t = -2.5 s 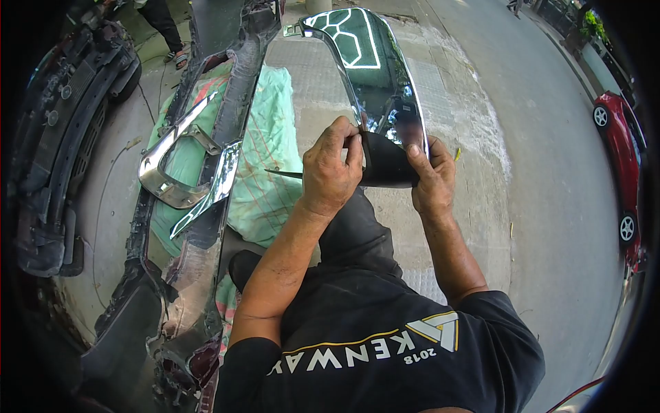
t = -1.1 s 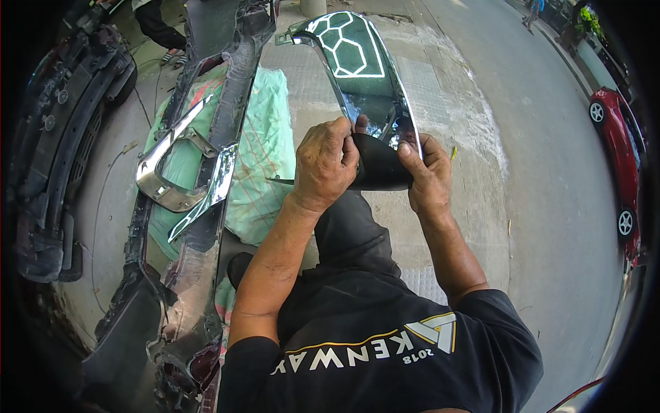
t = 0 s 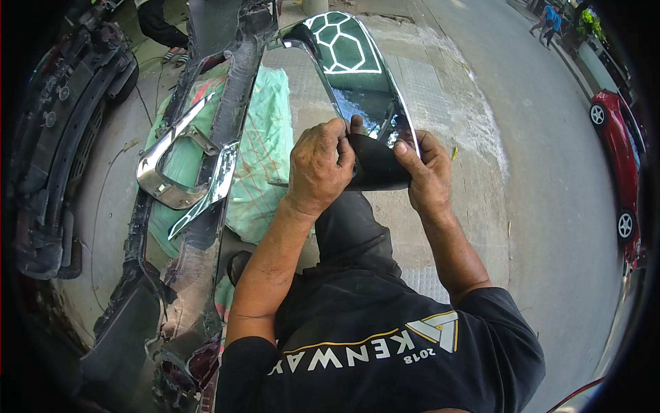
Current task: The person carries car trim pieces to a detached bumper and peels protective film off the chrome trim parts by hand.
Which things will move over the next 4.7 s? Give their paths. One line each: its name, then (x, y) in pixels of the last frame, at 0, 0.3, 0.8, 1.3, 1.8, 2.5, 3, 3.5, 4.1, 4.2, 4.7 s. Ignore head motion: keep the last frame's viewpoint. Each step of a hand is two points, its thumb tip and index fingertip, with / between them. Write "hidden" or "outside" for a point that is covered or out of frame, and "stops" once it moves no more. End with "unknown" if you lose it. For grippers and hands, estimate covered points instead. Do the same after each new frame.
curved chrome trim piece: (361, 83) (361, 84) (351, 88) (305, 97) (249, 72) (269, 93) (244, 105) (240, 117) (255, 142) (255, 148) (267, 150)
wide piece of black film: (377, 165) (380, 166) (381, 166) (378, 141) (347, 61) (349, 69) (345, 77) (348, 71) (352, 105) (348, 114) (361, 141)
left hand: (343, 139)/(342, 126) (346, 138)/(345, 124) (346, 151)/(346, 133) (318, 115)/(331, 115) (289, 85)/(305, 87) (270, 121)/(282, 118) (274, 137)/(274, 123) (257, 159)/(262, 144) (234, 195)/(235, 158) (233, 202)/(237, 168) (244, 215)/(253, 192)
right hand: (398, 143)/(397, 135) (401, 142)/(400, 134) (401, 138)/(396, 132) (380, 116)/(378, 111) (326, 101)/(341, 81) (344, 114)/(351, 105) (375, 111)/(371, 107) (340, 119)/(365, 114) (368, 150)/(379, 164) (367, 145)/(377, 160) (392, 147)/(397, 164)

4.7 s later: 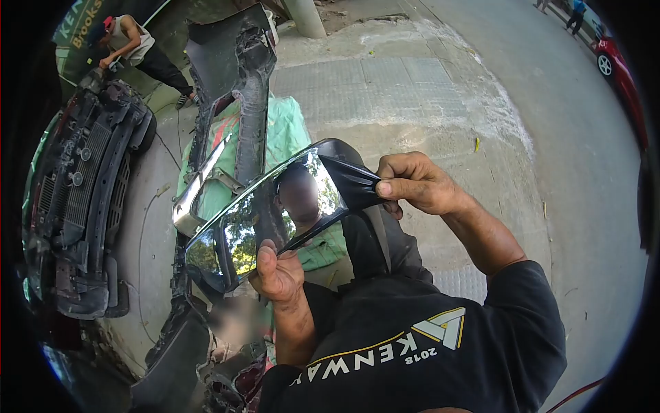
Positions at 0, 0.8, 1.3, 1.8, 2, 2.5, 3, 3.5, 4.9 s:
curved chrome trim piece: (273, 206) (257, 205) (254, 201) (257, 182) (254, 177) (249, 185) (246, 189) (247, 191) (208, 214)
wide piece of black film: (353, 183) (409, 170) (404, 205) (385, 202) (381, 191) stops
left hand: (264, 263)/(268, 244) (220, 264)/(230, 251) (218, 252)/(227, 238) (217, 231)/(230, 223) (222, 220)/(232, 213) (226, 226)/(237, 220) (223, 242)/(230, 232) (222, 241)/(232, 231) (207, 241)/(204, 214)
right hand: (380, 185)/(391, 197) (428, 173)/(430, 185) (401, 213)/(406, 213) (390, 218)/(390, 214) (388, 201)/(388, 198) (600, 269)/(427, 371) (533, 341)/(385, 386) (501, 378)/(439, 404) (270, 160)/(260, 121)

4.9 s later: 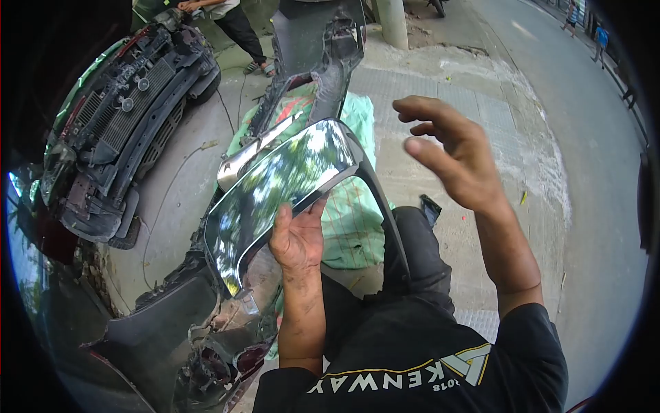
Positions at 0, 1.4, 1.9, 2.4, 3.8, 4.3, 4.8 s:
curved chrome trim piece: (289, 178) (377, 218) (382, 258) (390, 264) (393, 247) (391, 241) (388, 241)
left hand: (280, 206)/(282, 177) (338, 227)/(376, 209) (334, 247)/(390, 238) (347, 256)/(398, 242) (348, 239)/(390, 244) (344, 234)/(390, 241) (344, 235)/(386, 233)
right hand: (408, 146)/(401, 106) (442, 272)/(435, 258) (438, 296)/(435, 289) (441, 300)/(444, 295) (448, 291)/(449, 276) stops

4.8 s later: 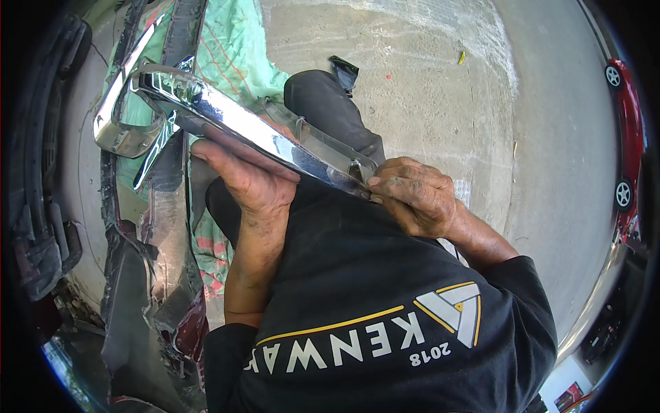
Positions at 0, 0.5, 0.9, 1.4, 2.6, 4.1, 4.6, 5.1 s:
curved chrome trim piece: (258, 137) (258, 138) (257, 133) (253, 114) (250, 102) (251, 105) (225, 127) (228, 146)
narrow scrap of black film: hidden hidden hidden hidden hidden (431, 141) (425, 137) (371, 144)
left hand: (186, 156)/(248, 127) (182, 157)/(243, 131) (181, 151)/(243, 119) (185, 141)/(238, 104) (152, 109)/(201, 70) (137, 132)/(182, 61) (118, 149)/(179, 116) (119, 165)/(180, 128)
right hand: (380, 194)/(375, 185) (383, 186)/(375, 159) (380, 186)/(364, 158) (378, 182)/(362, 176) (373, 163)/(371, 152) (408, 143)/(416, 149) (421, 141)/(421, 147) (385, 162)/(393, 131)

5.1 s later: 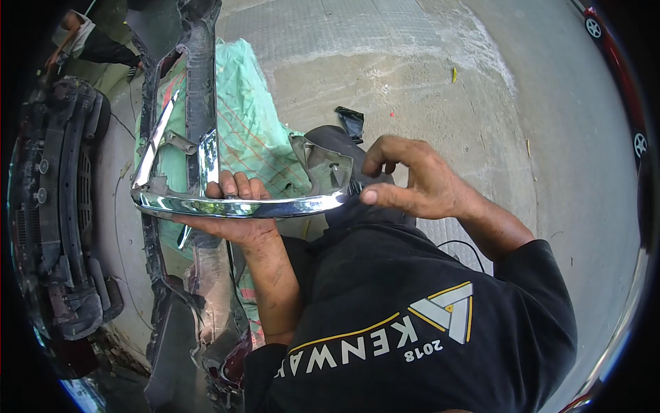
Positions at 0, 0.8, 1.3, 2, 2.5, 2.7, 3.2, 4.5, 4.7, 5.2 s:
curved chrome trim piece: (258, 206) (251, 213) (216, 182) (214, 153) (247, 145) (255, 139) (272, 143) stops
narrow scrap of black film: (356, 189) (381, 179) (375, 151) (399, 165) stops
left hand: (175, 225)/(220, 197) (189, 220)/(207, 203) (157, 232)/(160, 173) (149, 207)/(164, 173) (189, 176)/(199, 134) (216, 162)/(229, 128) (227, 160)/(242, 128) (239, 163)/(246, 139) stops
right hand: (365, 200)/(374, 175) (389, 173)/(388, 186) (379, 169)/(388, 163) (362, 107)/(354, 96) (359, 117)/(342, 109) (375, 119)/(357, 114) (378, 129)/(362, 124) (371, 134)/(356, 127) stops

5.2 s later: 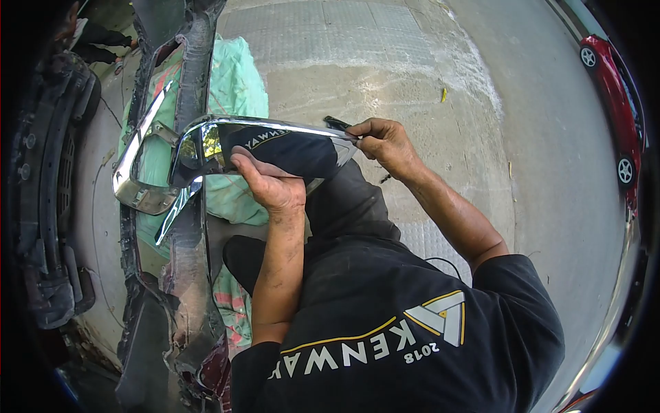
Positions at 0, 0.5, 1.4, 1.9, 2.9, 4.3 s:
curved chrome trim piece: (270, 147) (276, 171) (288, 190) (293, 197) (303, 201) (285, 180)
left hand: (230, 160)/(242, 133) (277, 200)/(276, 186) (315, 211)/(312, 211) (318, 214)/(315, 214) (323, 219)/(323, 219) (254, 182)/(242, 167)
right hand: (364, 145)/(350, 136) (368, 133)/(357, 120) (364, 132)/(364, 128) (367, 135)/(365, 133) (369, 140)/(365, 109) (304, 179)/(312, 140)

